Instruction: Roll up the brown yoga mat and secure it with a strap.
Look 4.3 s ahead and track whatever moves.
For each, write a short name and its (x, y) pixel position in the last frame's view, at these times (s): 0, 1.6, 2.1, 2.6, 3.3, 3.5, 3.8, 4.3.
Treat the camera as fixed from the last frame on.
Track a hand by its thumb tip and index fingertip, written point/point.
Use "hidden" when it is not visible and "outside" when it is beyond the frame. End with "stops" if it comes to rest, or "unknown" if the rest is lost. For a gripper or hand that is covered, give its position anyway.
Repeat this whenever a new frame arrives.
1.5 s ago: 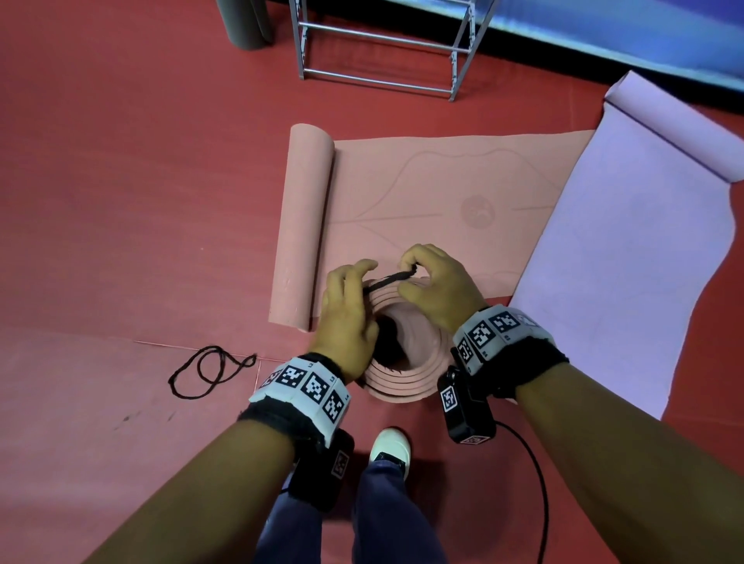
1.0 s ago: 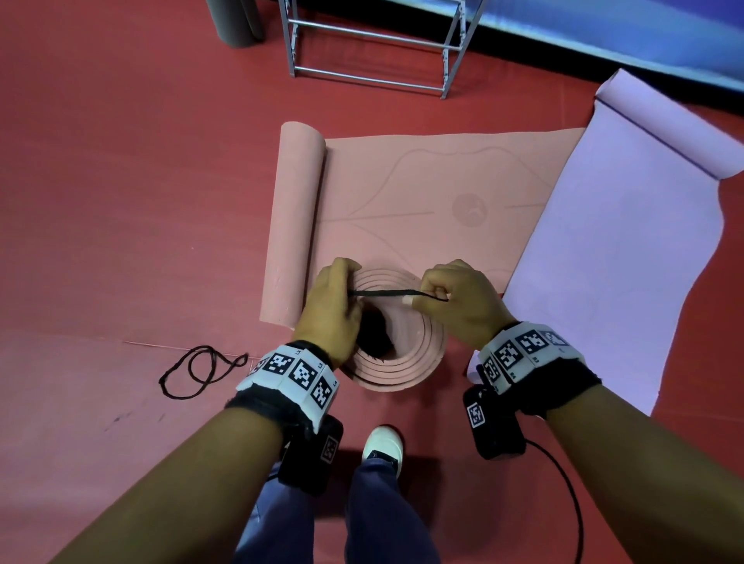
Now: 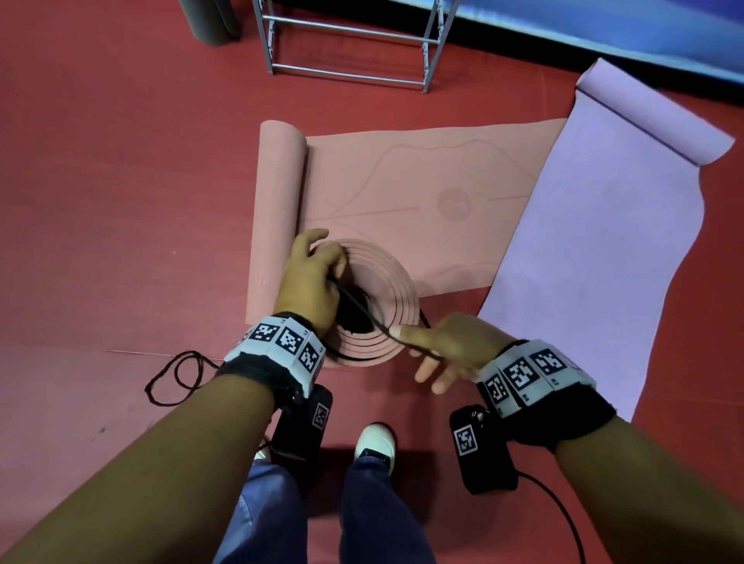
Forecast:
rolled pinkish-brown yoga mat: (366, 305) hidden (353, 272) (342, 270) (351, 273) (354, 280) (355, 283) (351, 286)
black elastic strap: (370, 314) hidden (358, 306) (341, 298) (357, 309) (364, 320) (359, 325) (354, 329)

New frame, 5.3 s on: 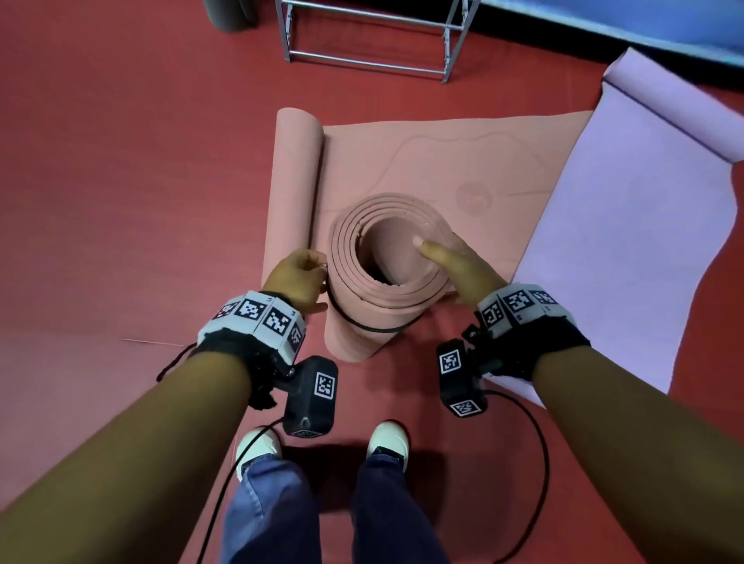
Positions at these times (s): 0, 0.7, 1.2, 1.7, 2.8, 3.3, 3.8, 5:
rolled pinkish-brown yoga mat: (384, 277) (375, 270) (366, 267) (376, 261) (379, 240) (380, 253) (386, 264) outside
black elastic strap: (374, 330) (365, 317) (361, 304) (371, 306) (364, 308) (361, 322) (364, 329) (257, 162)
left hand: (321, 271)/(330, 266) (315, 270)/(320, 258) (316, 273)/(317, 245) (316, 275)/(321, 247) (318, 280)/(330, 251) (312, 279)/(332, 260) (325, 293)/(340, 258) outside
right hand: (409, 232)/(409, 234) (421, 294)/(423, 265) (414, 281)/(411, 264) (419, 280)/(414, 260) (409, 297)/(402, 278) (405, 288)/(399, 291) (408, 305)/(405, 298) outside

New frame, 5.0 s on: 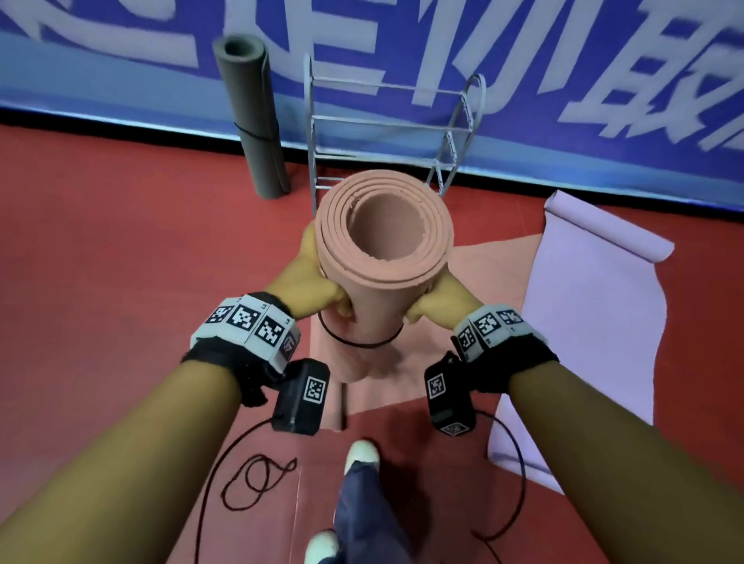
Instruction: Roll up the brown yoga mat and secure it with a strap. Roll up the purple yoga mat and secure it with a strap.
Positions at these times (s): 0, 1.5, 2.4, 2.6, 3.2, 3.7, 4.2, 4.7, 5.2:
rolled pinkish-brown yoga mat: (374, 285) (238, 154) (235, 139) (243, 143) (245, 149) (249, 157) (242, 146) (222, 128) (222, 128)
left hand: (348, 314)/(326, 213) (99, 9)/outside (154, 16)/outside (162, 24)/(169, 11) (162, 37)/(179, 29) (174, 38)/(181, 40) (163, 18)/(171, 20) (202, 30)/(207, 31) (201, 96)/(206, 94)
right hand: (405, 323)/(410, 270) (172, 54)/(190, 37) (184, 38)/(208, 26) (187, 46)/(213, 35) (190, 50)/(208, 38) (200, 54)/(215, 40) (204, 36)/(215, 33) (254, 71)/(256, 73) (274, 138)/(270, 140)

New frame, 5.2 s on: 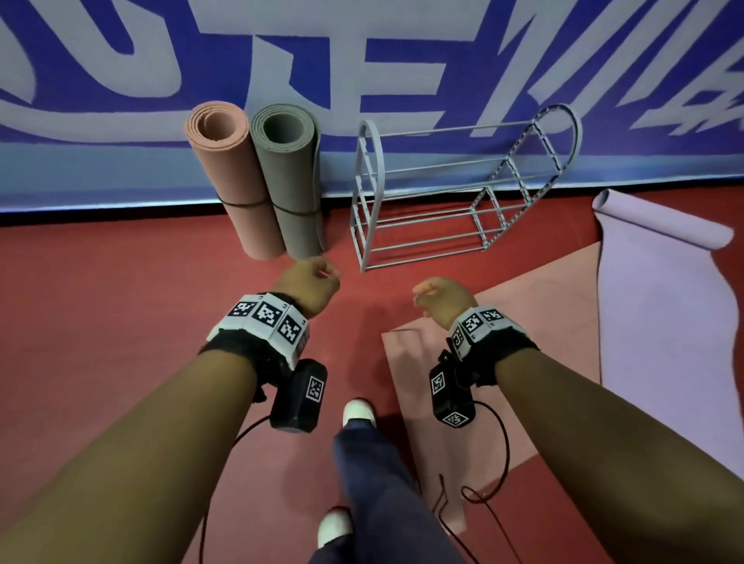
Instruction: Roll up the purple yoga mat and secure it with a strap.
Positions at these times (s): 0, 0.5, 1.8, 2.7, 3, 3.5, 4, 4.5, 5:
purple yoga mat: (668, 320) (668, 320) (668, 320) (668, 320) (668, 320) (699, 428) (738, 436) outside outside
left hand: (334, 284)/(341, 280) (418, 429)/(426, 426) outside (711, 516)/(704, 509) (667, 513)/(654, 495) (639, 511)/(634, 507) (681, 487)/(668, 489) outside unknown
right hand: (418, 299)/(411, 300) (507, 441)/(498, 434) outside outside (701, 492)/(703, 494) (667, 490)/(668, 492) (702, 510)/(694, 497) outside outside

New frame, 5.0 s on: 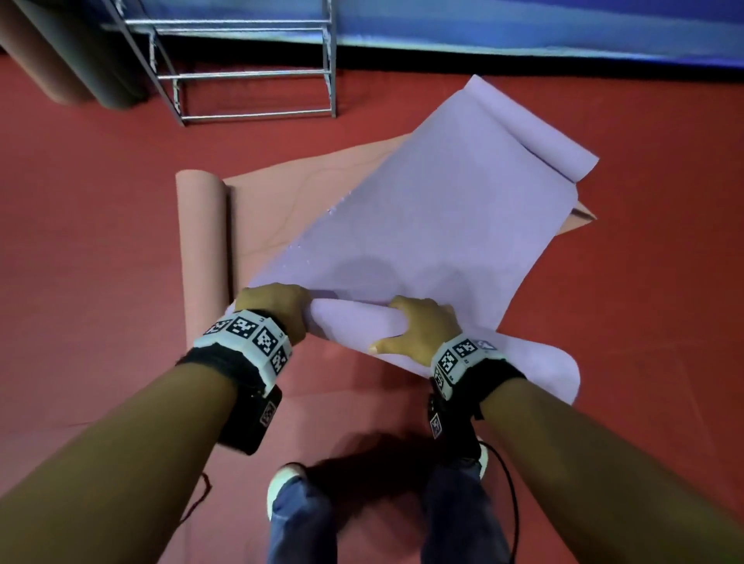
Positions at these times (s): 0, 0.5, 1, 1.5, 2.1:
purple yoga mat: (436, 227) (420, 257) (401, 268) (401, 269) (408, 277)
right hand: (369, 346)/(386, 310) (316, 383)/(337, 375) (316, 373)/(326, 358) (321, 384)/(329, 362) (339, 402)/(339, 393)

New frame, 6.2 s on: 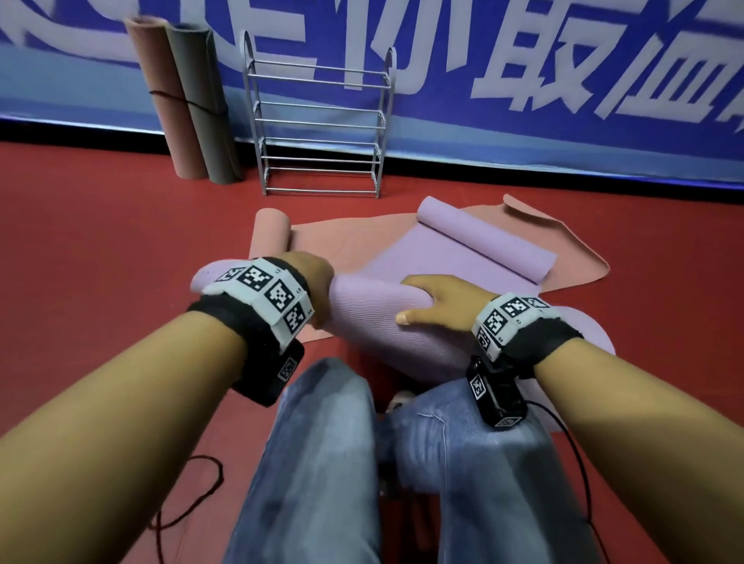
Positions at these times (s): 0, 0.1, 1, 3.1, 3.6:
purple yoga mat: (424, 279) (431, 279) (457, 282) (451, 286) (458, 309)
right hand: (396, 321)/(401, 308) (410, 323)/(416, 313) (443, 349)/(443, 318) (476, 367)/(446, 340) (439, 390)/(426, 345)

